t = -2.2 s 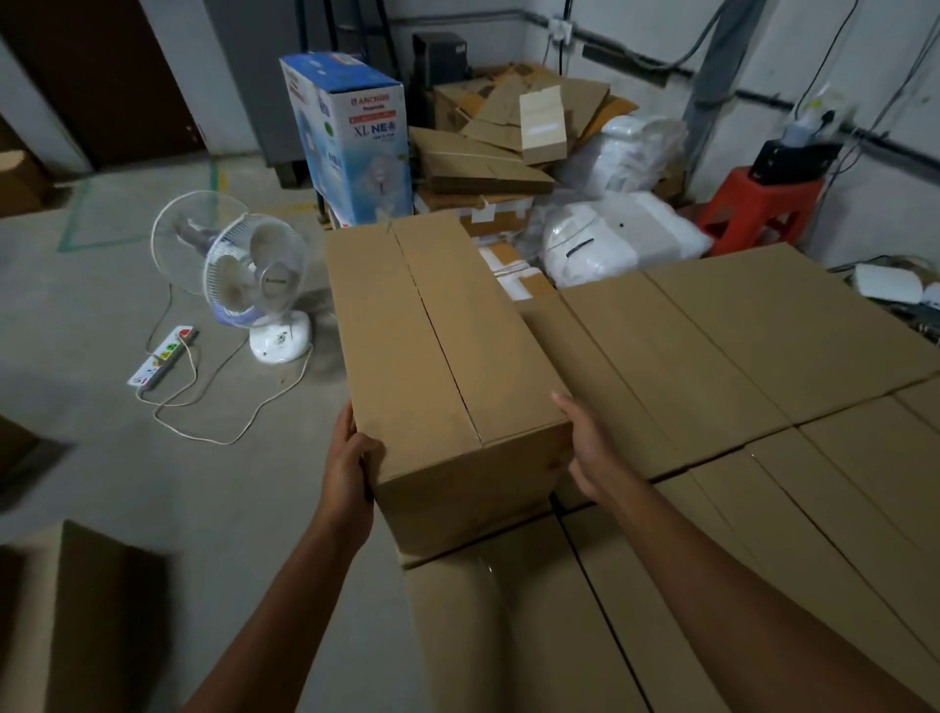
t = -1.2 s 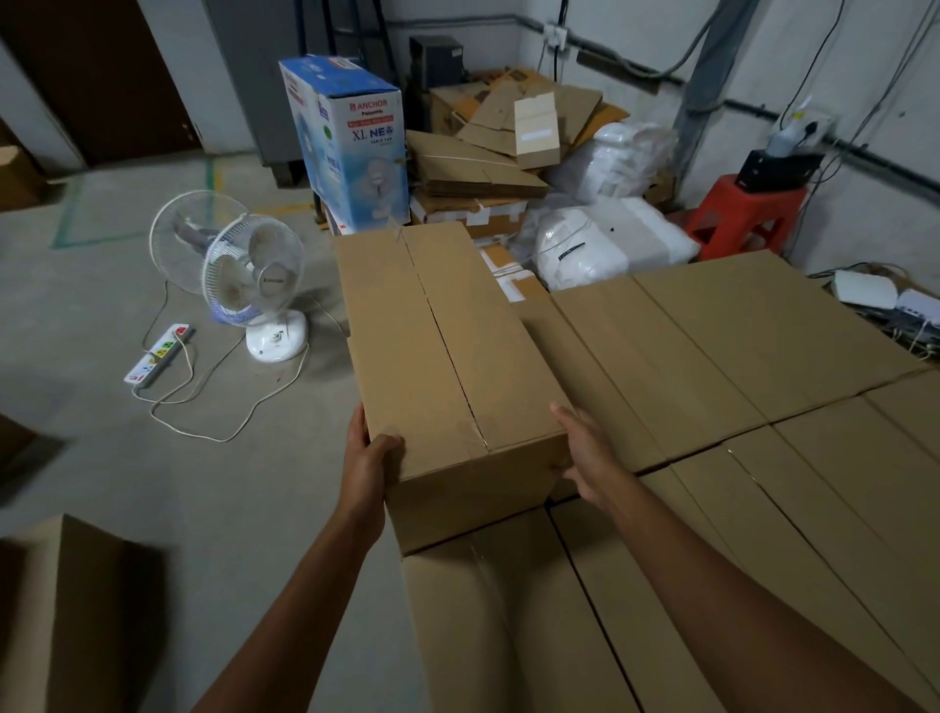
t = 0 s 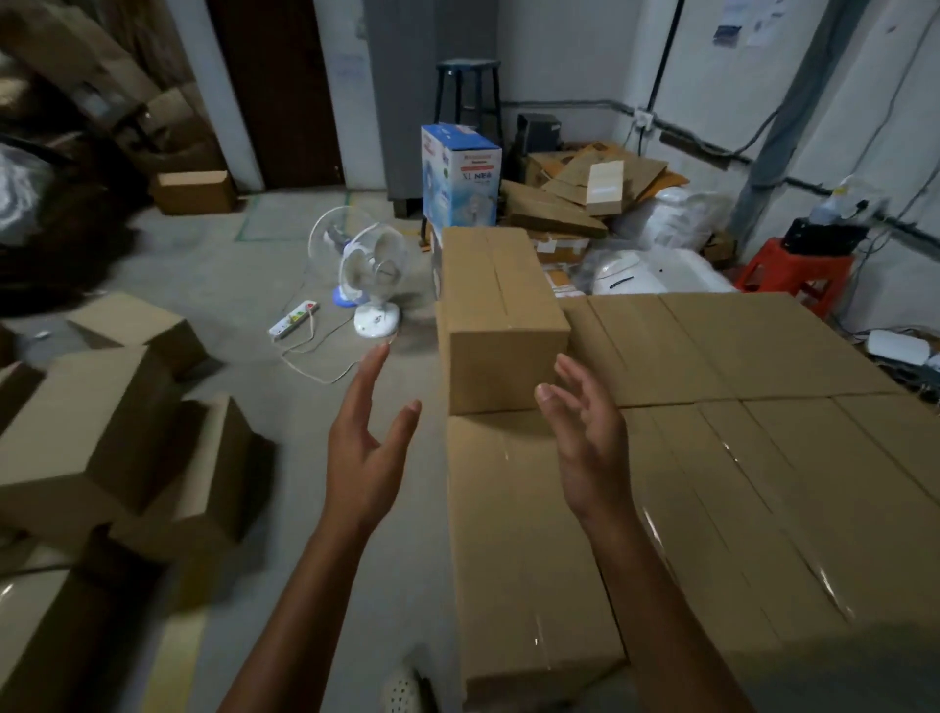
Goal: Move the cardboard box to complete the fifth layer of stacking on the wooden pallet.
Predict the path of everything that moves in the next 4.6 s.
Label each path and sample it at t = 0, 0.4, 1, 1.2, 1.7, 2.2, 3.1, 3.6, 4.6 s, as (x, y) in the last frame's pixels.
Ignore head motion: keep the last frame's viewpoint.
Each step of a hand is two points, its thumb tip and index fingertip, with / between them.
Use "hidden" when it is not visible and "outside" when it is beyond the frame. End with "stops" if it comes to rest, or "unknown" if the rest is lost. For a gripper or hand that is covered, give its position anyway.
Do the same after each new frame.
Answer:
brown cardboard box: (41, 632) (41, 632) (41, 632) (41, 632) (41, 632) (41, 632) outside outside outside
left hand: (415, 399)/(386, 342) (52, 668)/(18, 584) outside outside outside outside outside outside outside
right hand: (541, 391)/(552, 351) (224, 591)/(258, 510) outside outside outside outside outside outside outside

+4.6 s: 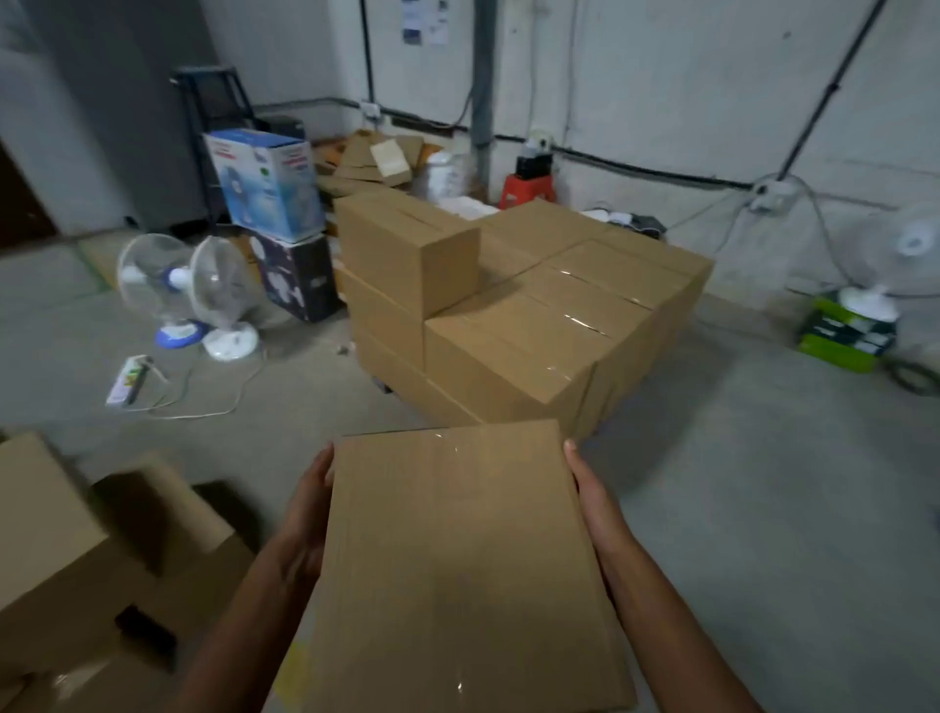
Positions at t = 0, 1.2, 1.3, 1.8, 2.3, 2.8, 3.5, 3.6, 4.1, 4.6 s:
brown cardboard box: (463, 573) (705, 319) (705, 304) (724, 229) (649, 203) (582, 210) (531, 220) (523, 221) (508, 216) (494, 217)
left hand: (357, 442)/(356, 472) (664, 222)/(681, 238) (666, 213)/(685, 225) (691, 160)/(696, 164) (630, 139)/(642, 141) (588, 175)/(575, 173) (545, 216)/(536, 214) (535, 215)/(526, 212) (509, 219)/(503, 219) (480, 217)/(462, 222)
right hand: (561, 450)/(531, 464) (815, 224)/(787, 240) (810, 210)/(782, 225) (821, 105)/(777, 130) (713, 116)/(687, 133) (620, 179)/(614, 192) (573, 215)/(567, 223) (563, 218)/(558, 225) (545, 219)/(545, 209) (523, 246)/(510, 223)

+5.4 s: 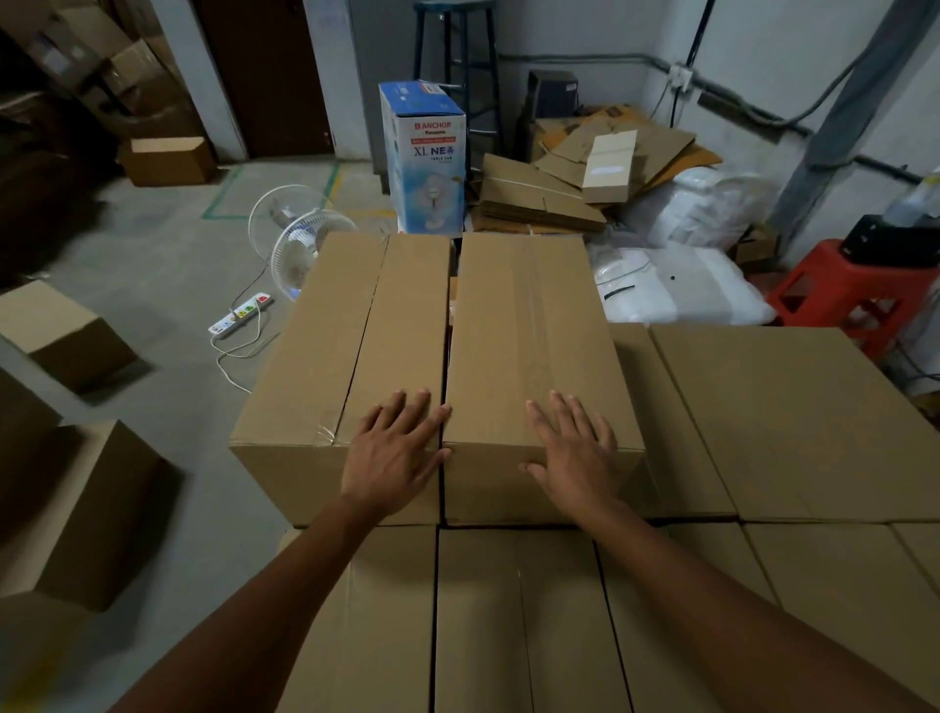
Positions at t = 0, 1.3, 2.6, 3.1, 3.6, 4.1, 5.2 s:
brown cardboard box: (536, 368) (541, 366) (517, 374) (517, 374) (517, 374) hidden hidden

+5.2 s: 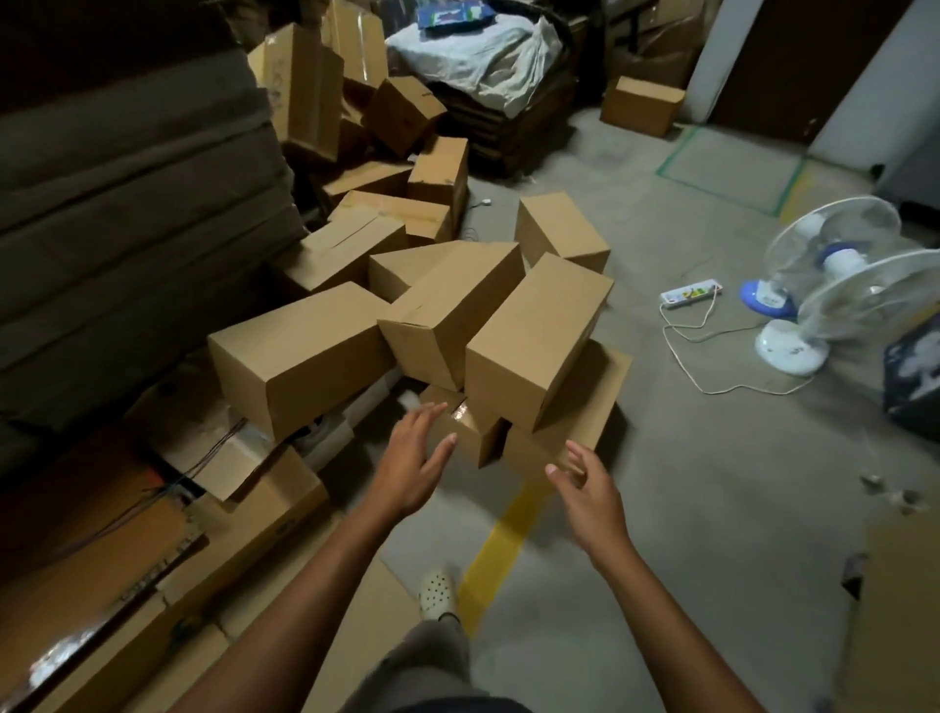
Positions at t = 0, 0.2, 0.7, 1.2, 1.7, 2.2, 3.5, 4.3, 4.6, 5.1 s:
brown cardboard box: (538, 338) (538, 338) (538, 338) (538, 338) (543, 339) (582, 358) (569, 343) (625, 452) (660, 593) outside
left hand: (454, 434)/(444, 402) (470, 351)/(464, 336) (488, 281)/(487, 292) (494, 313)/(488, 319) (502, 295)/(496, 302) (529, 285)/(531, 301) (591, 176)/(596, 192) (699, 218)/(695, 271) (832, 348)/(796, 416) outside
right hand: (549, 466)/(562, 443) (561, 390)/(571, 382) (585, 341)/(587, 348) (567, 361)/(559, 373) (575, 330)/(576, 338) (592, 261)/(597, 250) (684, 235)/(665, 261) (780, 354)/(758, 413) (901, 641)/(810, 643) unknown

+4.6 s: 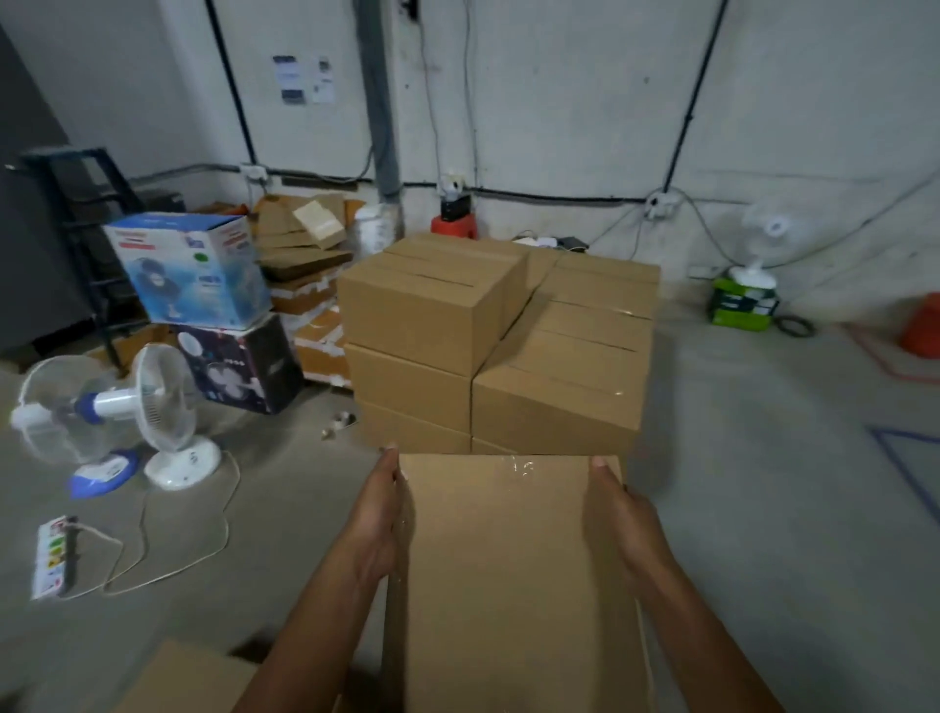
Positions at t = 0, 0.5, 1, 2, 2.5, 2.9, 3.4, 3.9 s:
brown cardboard box: (514, 585) (795, 564) (839, 438) (766, 239) (659, 220) (592, 222) (533, 233) (525, 239)
left hand: (395, 444)/(433, 475) (688, 393)/(721, 428) (758, 353)/(773, 353) (737, 231)/(743, 218) (656, 209)/(643, 202) (599, 206)/(582, 203) (551, 219)/(531, 228) (530, 233)/(506, 242)
right hand: (590, 457)/(580, 493) outside/(898, 485) outside/(922, 380) (818, 226)/(816, 228) (703, 202)/(698, 210) (629, 199)/(624, 213) (568, 217)/(562, 223) (559, 228)/(550, 220)

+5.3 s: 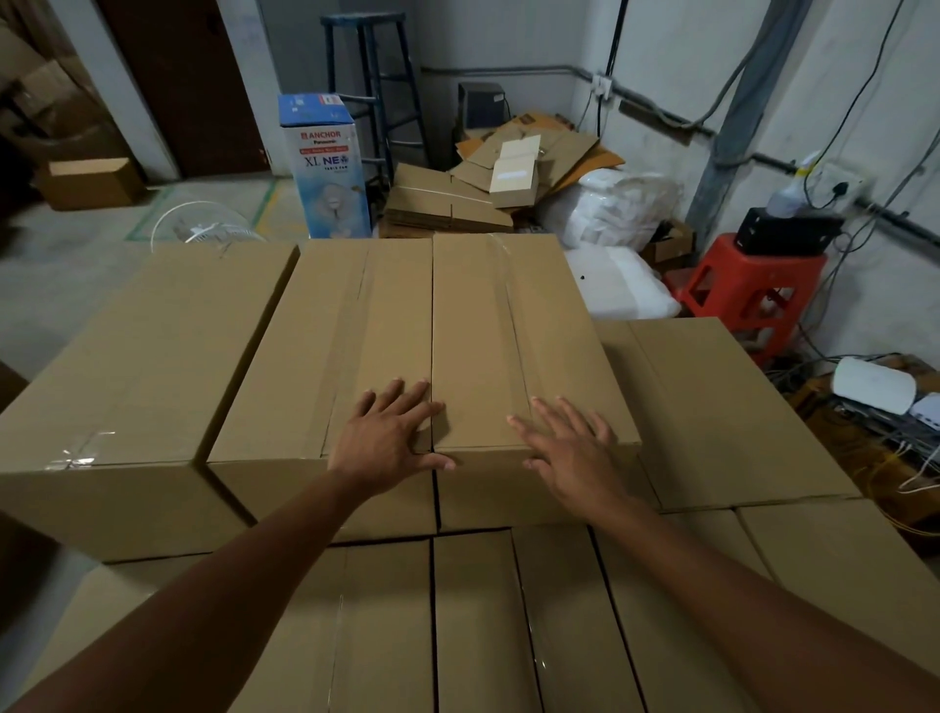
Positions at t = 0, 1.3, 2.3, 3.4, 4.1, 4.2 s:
left hand: (457, 462)/(440, 397) (434, 459)/(411, 373) unknown
right hand: (525, 454)/(511, 406) (531, 477)/(567, 370) unknown

